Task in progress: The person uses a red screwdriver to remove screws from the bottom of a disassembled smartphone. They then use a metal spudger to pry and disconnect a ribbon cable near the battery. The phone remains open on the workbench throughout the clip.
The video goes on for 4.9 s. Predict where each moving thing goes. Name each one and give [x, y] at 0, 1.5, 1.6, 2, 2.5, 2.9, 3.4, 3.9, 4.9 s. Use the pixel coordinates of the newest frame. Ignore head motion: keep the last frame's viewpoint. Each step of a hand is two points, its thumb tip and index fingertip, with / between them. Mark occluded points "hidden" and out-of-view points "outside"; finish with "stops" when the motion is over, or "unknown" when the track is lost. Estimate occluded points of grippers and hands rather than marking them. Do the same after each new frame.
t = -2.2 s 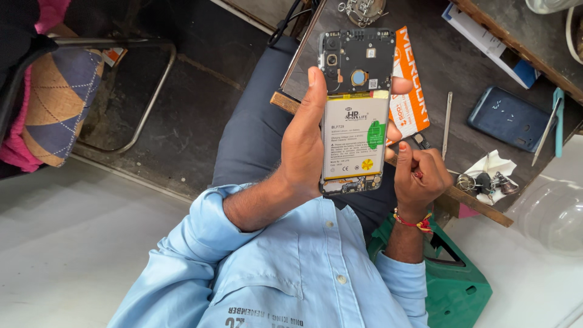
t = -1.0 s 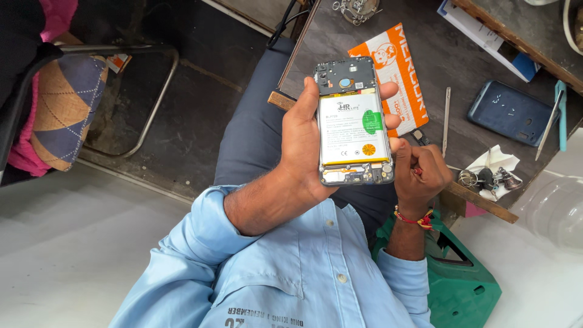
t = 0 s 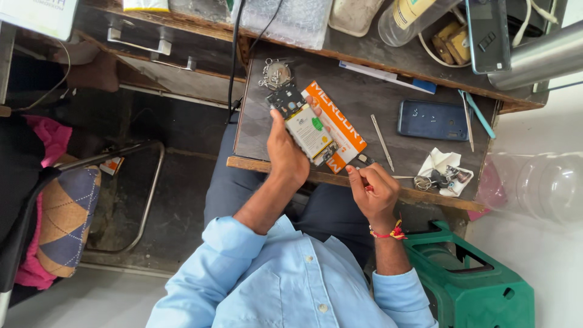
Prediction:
opened smartphone with exposed battery: [303, 124] [318, 125] [318, 126] [331, 126] [346, 120] [344, 119] [351, 121] [345, 132] [372, 145]
red screwdriver: [369, 189] [379, 124] stops
white and pink toothbrush: hidden hidden hidden hidden hidden hidden hidden [156, 143] [418, 242]
left hand: [270, 108]/[310, 99] [285, 107]/[322, 94] [288, 112]/[322, 101] [287, 120]/[291, 104] [319, 114]/[306, 95] [229, 32]/[229, 51] outside [146, 161]/[122, 163] [564, 49]/outside
right hand: [349, 166]/[359, 177] [323, 164]/[357, 119] [321, 161]/[354, 115] [333, 155]/[358, 113] [339, 152]/[366, 115] [339, 152]/[365, 117] [346, 150]/[374, 118] [357, 177]/[386, 160] [412, 261]/[400, 249]

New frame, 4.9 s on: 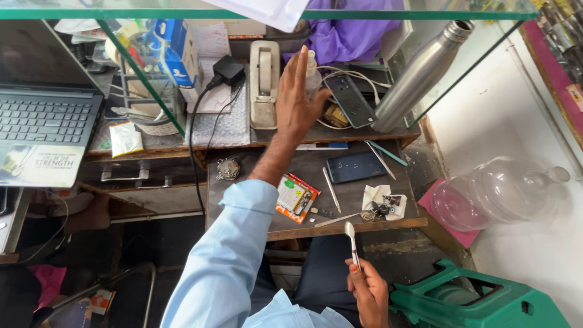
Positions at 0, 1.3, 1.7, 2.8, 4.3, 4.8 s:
opened smartphone with exposed battery: [293, 195] [293, 195] [293, 195] [293, 195] [293, 195] [285, 182]
white and pink toothbrush: [353, 249] [341, 222] [346, 237] hidden hidden hidden
clear spray bottle with yellow label: [312, 80] [215, 226] [314, 91] [295, 112] stops
left hand: [332, 92]/[302, 48] [233, 213]/[161, 185] [323, 95]/[294, 63] [252, 249]/[231, 235] [259, 229]/[252, 224] [259, 228]/[252, 224]
right hand: [353, 266]/[345, 262] [345, 233]/[333, 233] [349, 250]/[337, 245] [344, 119]/[364, 96] [313, 197]/[317, 183] [284, 206]/[301, 164]

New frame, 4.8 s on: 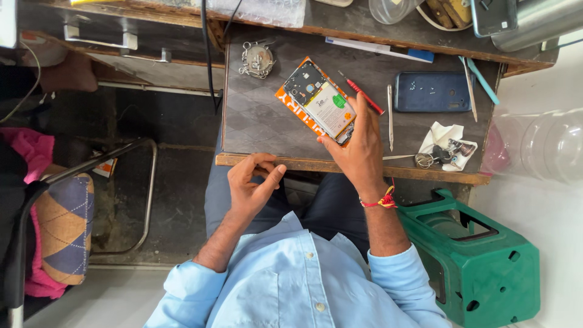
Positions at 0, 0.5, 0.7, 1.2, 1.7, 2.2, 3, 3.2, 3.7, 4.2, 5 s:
opened smartphone with exposed battery: [322, 102] [339, 109] [307, 126] [264, 186] [257, 169] [257, 163] [254, 169] [255, 169] [257, 170] [260, 173] [261, 187]
left hand: [282, 167]/[274, 159] [294, 170]/[288, 157] [287, 172]/[282, 138] [207, 173]/[246, 137] [165, 168]/[208, 127] [159, 168]/[196, 125] [143, 183]/[177, 136] unknown
right hand: [318, 141]/[361, 92] [332, 144]/[371, 97] [307, 163]/[337, 106] [368, 176]/[369, 176] [374, 145]/[382, 141] [381, 146]/[389, 143] [276, 224]/[281, 212] [283, 217]/[292, 204] [291, 216]/[302, 203] [285, 230]/[280, 221] [401, 139]/[404, 135]

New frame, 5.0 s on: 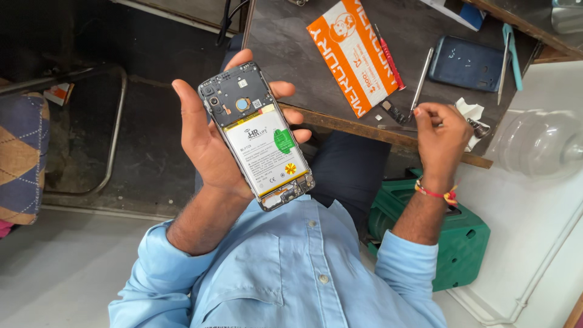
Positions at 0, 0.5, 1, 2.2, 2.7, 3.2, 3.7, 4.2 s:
opened smartphone with exposed battery: [256, 137] [265, 138] [268, 134] [269, 126] stops
flat metal spudger: [422, 82] [421, 73] [454, 88] [374, 193] [369, 185] [366, 182] [364, 178] [362, 181]
left hand: [172, 87]/[248, 54] [182, 88]/[257, 55] [186, 85]/[260, 53] [182, 88]/[248, 44] [178, 101]/[241, 46] unknown
right hand: [418, 110]/[422, 107] [425, 100]/[429, 97] [436, 116]/[445, 103] [351, 184]/[362, 181] [354, 178]/[364, 178] stops

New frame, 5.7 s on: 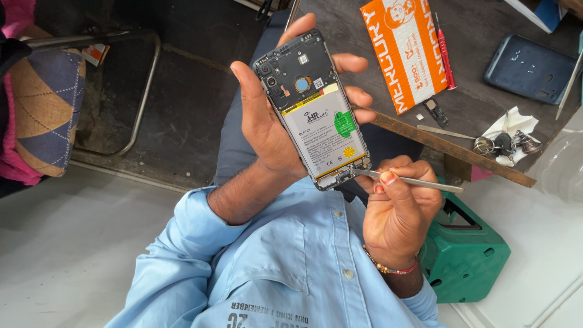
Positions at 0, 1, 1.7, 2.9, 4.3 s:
opened smartphone with exposed battery: [312, 111] [314, 113] hidden [316, 113] [329, 127]
flat metal spudger: [408, 180] [423, 187] [421, 184] [419, 187] [422, 232]
right hand: [386, 175]/[397, 175] [400, 176]/[412, 179] [398, 174]/[408, 176] [401, 181]/[407, 183] [390, 206]/[402, 207]

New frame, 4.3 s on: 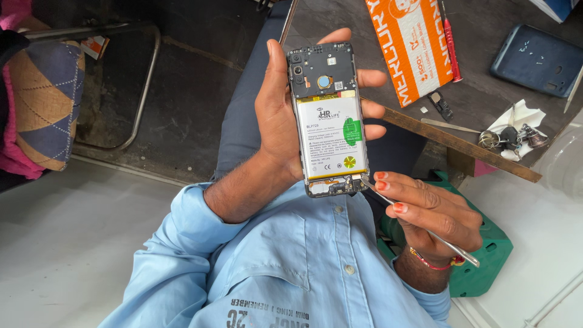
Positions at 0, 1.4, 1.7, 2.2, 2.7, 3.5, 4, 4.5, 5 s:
opened smartphone with exposed battery: [328, 119] [328, 120] [328, 120] [327, 120] [327, 119] [331, 128] stops
flat metal spudger: [422, 225] [428, 221] [429, 220] [431, 219] [429, 217] [445, 193] [412, 195] [415, 167] [414, 154]
left hand: [266, 45]/[346, 36] [265, 45]/[344, 35] [265, 46]/[344, 34] [265, 48]/[343, 35] [263, 47]/[342, 35] [270, 52]/[346, 42] [276, 59]/[346, 51] stops
right hand: [389, 200]/[402, 200] [396, 198]/[410, 195] [398, 199]/[409, 191] [398, 199]/[410, 190] [395, 195]/[409, 187] [409, 183]/[406, 170] [366, 178]/[369, 165] [368, 177]/[368, 170] [371, 172]/[369, 170]

